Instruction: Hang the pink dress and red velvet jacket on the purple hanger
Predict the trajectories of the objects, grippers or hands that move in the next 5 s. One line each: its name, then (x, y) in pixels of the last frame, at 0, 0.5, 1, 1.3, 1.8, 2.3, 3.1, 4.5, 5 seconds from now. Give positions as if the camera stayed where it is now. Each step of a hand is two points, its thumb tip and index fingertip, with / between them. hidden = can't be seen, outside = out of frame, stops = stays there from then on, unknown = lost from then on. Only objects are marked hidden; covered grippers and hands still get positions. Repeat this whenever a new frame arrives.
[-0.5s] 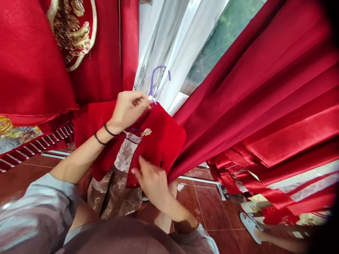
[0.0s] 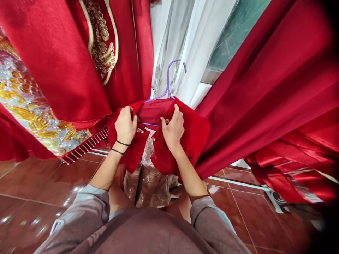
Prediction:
red velvet jacket: (159, 138) (161, 135) (164, 132) (163, 131) (161, 133) (161, 133) (158, 137) (161, 137) (161, 139)
pink satin dress: (149, 182) (154, 175) (150, 185) (154, 183) (154, 183) (153, 185) (150, 185) (153, 191) (153, 191)
left hand: (135, 115)/(134, 113) (155, 106)/(153, 109) (160, 112)/(157, 119) (169, 107)/(163, 117) (150, 107)/(150, 100) (145, 93)/(137, 103) (150, 97)/(144, 109) (159, 129)/(159, 139) (147, 147)/(141, 151)
right hand: (166, 117)/(173, 107) (179, 127)/(181, 116) (170, 131)/(169, 122) (170, 131)/(169, 120) (187, 117)/(185, 107) (189, 96)/(185, 96) (180, 107)/(185, 107) (146, 154)/(146, 145) (164, 172)/(165, 168)

